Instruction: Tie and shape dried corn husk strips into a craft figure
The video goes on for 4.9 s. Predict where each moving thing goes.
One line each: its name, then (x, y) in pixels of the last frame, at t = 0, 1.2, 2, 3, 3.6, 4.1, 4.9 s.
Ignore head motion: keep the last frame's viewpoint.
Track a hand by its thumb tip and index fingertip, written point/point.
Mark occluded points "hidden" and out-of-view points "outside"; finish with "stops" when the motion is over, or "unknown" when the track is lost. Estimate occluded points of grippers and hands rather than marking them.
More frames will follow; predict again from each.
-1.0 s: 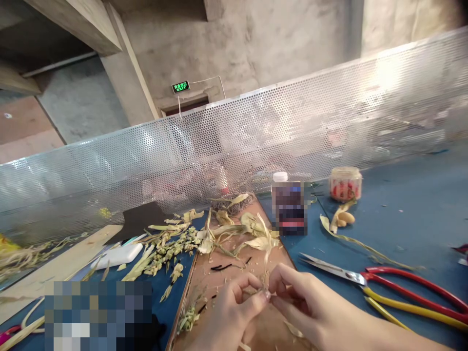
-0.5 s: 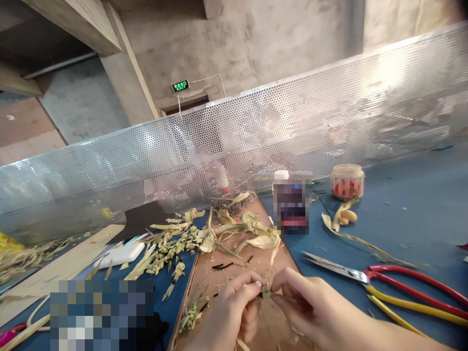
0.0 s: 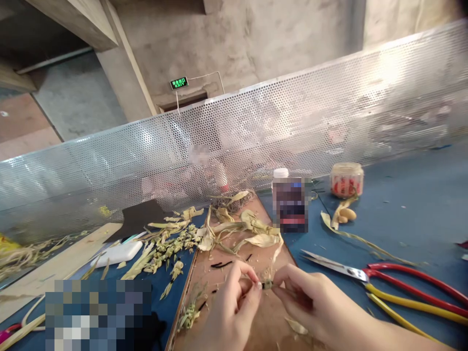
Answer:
knotted corn husk strip figure: (267, 284) (260, 270) (261, 274) (265, 281) (265, 279) (267, 280) (259, 273)
left hand: (260, 280)/(257, 286) (262, 273)/(264, 266) (267, 273)/(264, 272) (273, 282)/(267, 280) (272, 281)/(271, 282) (274, 283)/(278, 285) (264, 272)/(262, 271)
right hand: (280, 295)/(278, 298) (282, 277)/(266, 261) (279, 329)/outside (279, 282)/(273, 294) (278, 278)/(266, 270) (269, 272)/(272, 285) (277, 259)/(271, 257)

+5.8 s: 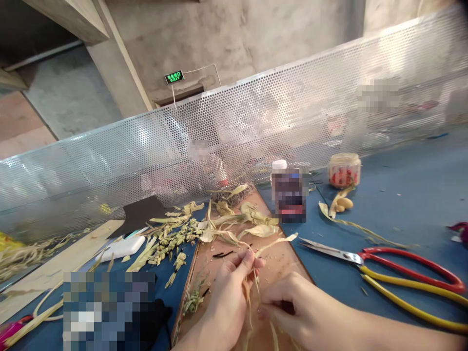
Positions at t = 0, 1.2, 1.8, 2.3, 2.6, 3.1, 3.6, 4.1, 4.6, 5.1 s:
knotted corn husk strip figure: (254, 259) (262, 261) (264, 259) (267, 267) (275, 273) (273, 273) (268, 271) stops
left hand: (256, 253)/(254, 258) (260, 256)/(262, 262) (259, 257)/(261, 260) (270, 267)/(269, 269) (280, 276)/(279, 275) (278, 275)/(280, 274) (271, 269)/(277, 274) (263, 267)/(262, 256) (262, 273)/(262, 269) (259, 266)/(264, 274)
right hand: (270, 314)/(285, 328) (274, 252)/(277, 270) (275, 250)/(278, 266) (273, 254)/(265, 243) (265, 263)/(268, 275) (265, 261)/(269, 274) (267, 275)/(271, 286) (270, 272)/(272, 278) (272, 280)/(275, 283) (271, 279)/(278, 282)

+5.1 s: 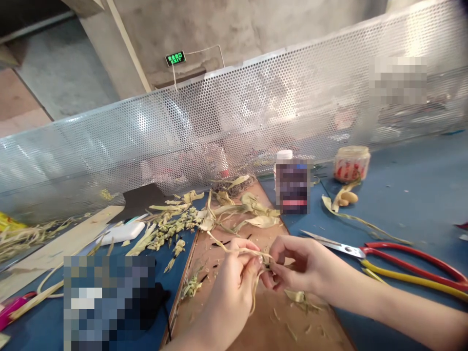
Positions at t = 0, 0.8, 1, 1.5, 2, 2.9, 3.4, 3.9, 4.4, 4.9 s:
knotted corn husk strip figure: (265, 260) (272, 270) (273, 269) (274, 269) (270, 265) (269, 265) (269, 268) (270, 268) (271, 268) (277, 276)
left hand: (259, 256)/(263, 263) (273, 275)/(269, 260) (273, 275)/(269, 261) (273, 274)/(270, 265) (265, 261)/(264, 271) (259, 258)/(259, 270) (261, 260)/(261, 271) (259, 259)/(260, 270) (269, 268)/(268, 269) (280, 282)/(272, 286)
right hand: (270, 269)/(277, 272) (276, 266)/(283, 273) (276, 263)/(282, 268) (277, 261)/(282, 268) (271, 259)/(280, 268) (272, 258)/(278, 265) (281, 265)/(288, 277) (284, 269)/(282, 282) (280, 271)/(283, 285) (274, 265)/(281, 278)

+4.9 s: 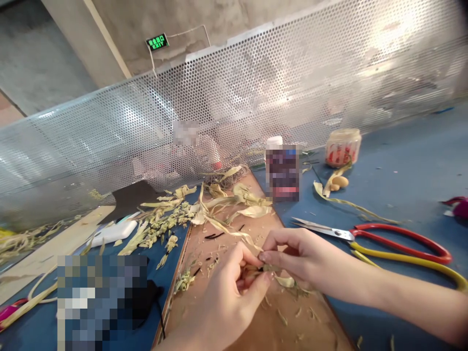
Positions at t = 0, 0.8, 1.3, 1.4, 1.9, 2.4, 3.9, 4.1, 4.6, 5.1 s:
knotted corn husk strip figure: (265, 267) (269, 268) (268, 258) (268, 257) (265, 252) (260, 251) (246, 246) (246, 245) (250, 248) (243, 246)
left hand: (269, 273)/(261, 277) (268, 272)/(260, 278) (263, 262)/(260, 260) (266, 265)/(258, 260) (271, 267)/(268, 271) (270, 262)/(260, 262) (252, 245)/(241, 253) (252, 245)/(240, 253) (259, 249)/(243, 256) (253, 243)/(240, 255)
right hand: (262, 256)/(270, 269) (262, 249)/(266, 264) (267, 242)/(269, 256) (269, 243)/(269, 256) (267, 236)/(269, 250) (263, 239)/(266, 253) (266, 261)/(253, 257) (269, 251)/(256, 254) (264, 230)/(261, 241) (272, 272)/(245, 246)

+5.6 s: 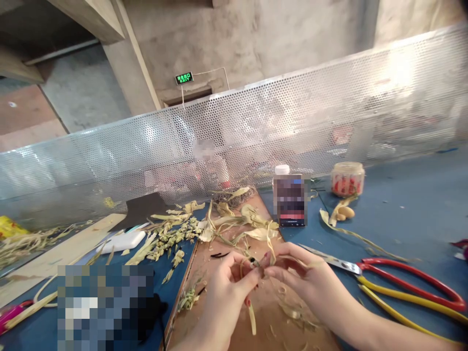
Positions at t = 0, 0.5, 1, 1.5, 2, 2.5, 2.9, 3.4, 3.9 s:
knotted corn husk strip figure: (257, 265) (256, 262) (260, 265) (263, 263) (263, 265) (264, 267) (264, 267) (265, 269) (266, 271)
left hand: (264, 265)/(252, 272) (259, 263)/(240, 255) (263, 270)/(248, 259) (256, 268)/(244, 260) (262, 268)/(256, 253) (263, 270)/(267, 258) (262, 271)/(265, 259) (262, 272)/(265, 261) (269, 275)/(272, 266)
right hand: (266, 269)/(267, 267) (268, 265)/(274, 272) (267, 263)/(272, 278) (267, 263)/(273, 281) (267, 261)/(273, 278) (266, 260)/(273, 283) (266, 262)/(281, 282) (275, 260)/(268, 261) (278, 271)/(268, 282)

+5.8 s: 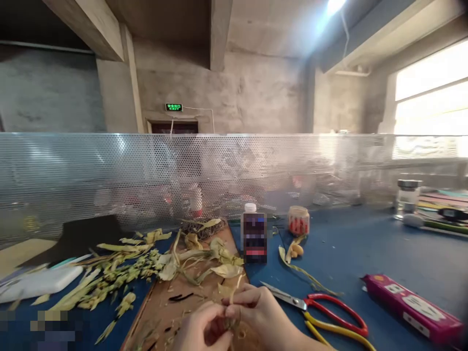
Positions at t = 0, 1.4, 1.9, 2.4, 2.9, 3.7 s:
left hand: (229, 336)/(233, 326) (238, 348)/(241, 314) (235, 339)/(237, 316) (230, 336)/(235, 314) (236, 338)/(239, 319) (240, 341)/(232, 320)
right hand: (224, 311)/(225, 323) (240, 295)/(244, 252) (251, 272)/(244, 254) (236, 315)/(242, 333) (231, 317)/(242, 327) (231, 318)/(242, 323)

